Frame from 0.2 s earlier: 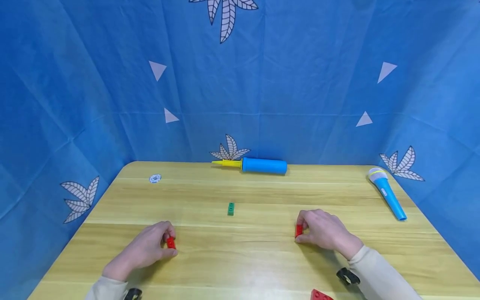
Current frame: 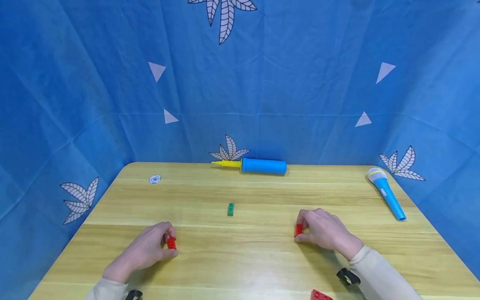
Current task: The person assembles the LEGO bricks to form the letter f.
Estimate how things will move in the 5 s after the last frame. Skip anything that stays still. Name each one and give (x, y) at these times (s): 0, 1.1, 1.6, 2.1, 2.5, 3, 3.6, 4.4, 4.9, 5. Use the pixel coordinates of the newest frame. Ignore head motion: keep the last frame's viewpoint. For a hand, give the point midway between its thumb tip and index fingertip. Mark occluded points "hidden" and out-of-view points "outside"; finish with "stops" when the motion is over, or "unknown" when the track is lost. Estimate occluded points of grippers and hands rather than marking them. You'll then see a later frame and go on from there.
small narrow red brick: (172, 243) (192, 243) (202, 242) (208, 240) (218, 240) (227, 240) (239, 241) hidden hidden hidden
small narrow red brick: (299, 230) (296, 228) (297, 227) (291, 226) (285, 227) (274, 229) (260, 232) (244, 237) stops
left hand: (179, 245) (197, 244) (208, 243) (214, 241) (223, 241) (232, 241) (242, 244) (248, 247) stops
right hand: (298, 232) (295, 231) (295, 230) (290, 228) (285, 230) (275, 232) (262, 236) (245, 242) stops

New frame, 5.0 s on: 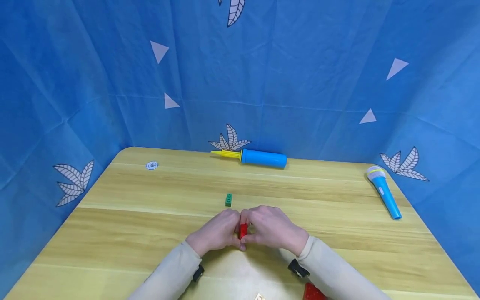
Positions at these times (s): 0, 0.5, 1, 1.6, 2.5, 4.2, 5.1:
wide yellow brick: (259, 298) (259, 298) (259, 298) (259, 298) (259, 298) hidden (261, 240)
right hand: (244, 235) (245, 234) (245, 235) (245, 236) (249, 257) unknown

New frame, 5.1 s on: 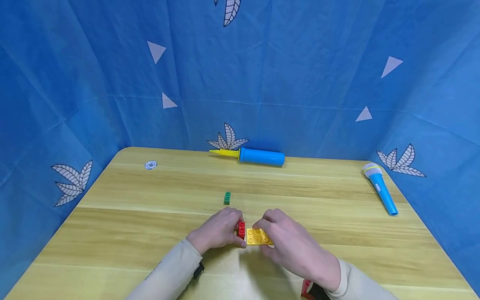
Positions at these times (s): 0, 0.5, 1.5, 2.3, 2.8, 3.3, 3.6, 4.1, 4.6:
small narrow red brick: (241, 234) (241, 237) (241, 236) (239, 236) (239, 236) (239, 236) (239, 236) (238, 236) (230, 240)
wide yellow brick: (259, 237) (253, 228) (246, 226) (244, 226) (243, 226) (244, 226) (244, 227) (243, 226) (234, 230)
left hand: (245, 237) (245, 236) (245, 235) (246, 236) (245, 234) (245, 234) (245, 234) (245, 232) (234, 236)
right hand: (259, 237) (255, 229) (247, 229) (243, 229) (244, 229) (244, 230) (244, 230) (244, 230) (240, 206)

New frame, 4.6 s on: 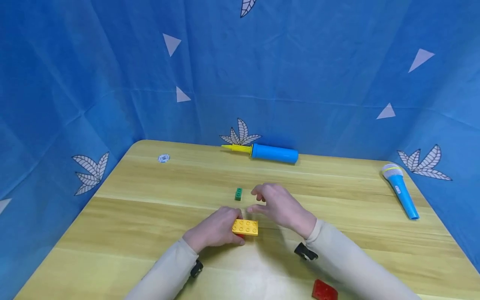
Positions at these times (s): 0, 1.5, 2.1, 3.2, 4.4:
small narrow red brick: (241, 237) (237, 238) (238, 238) (245, 234) (250, 233)
small green brick: (239, 194) (239, 193) (243, 194) (251, 195) (251, 214)
left hand: (245, 233) (241, 234) (241, 235) (248, 231) (256, 231)
right hand: (252, 204) (239, 195) (244, 194) (251, 197) (250, 218)

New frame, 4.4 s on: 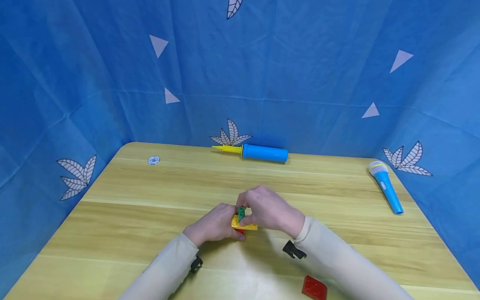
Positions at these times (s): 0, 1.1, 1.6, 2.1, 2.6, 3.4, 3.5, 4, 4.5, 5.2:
right hand: (241, 217) (240, 220) (241, 222) (242, 223) (241, 224) (249, 217) (252, 218) (268, 226) (282, 244) (301, 263)

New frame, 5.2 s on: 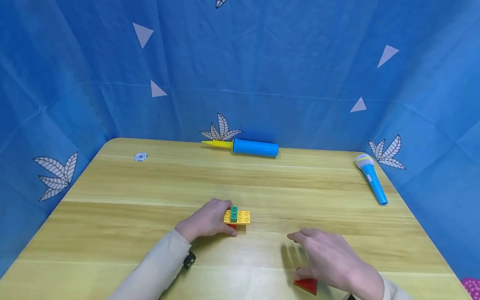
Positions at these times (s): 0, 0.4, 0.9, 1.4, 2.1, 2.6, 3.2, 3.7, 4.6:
wide red brick: (306, 283) (306, 283) (306, 283) (305, 278) (303, 276) (295, 258) (280, 228) (276, 221) (255, 209)
right hand: (293, 256) (300, 268) (302, 279) (306, 281) (305, 279) (295, 261) (283, 233) (278, 227) (258, 214)

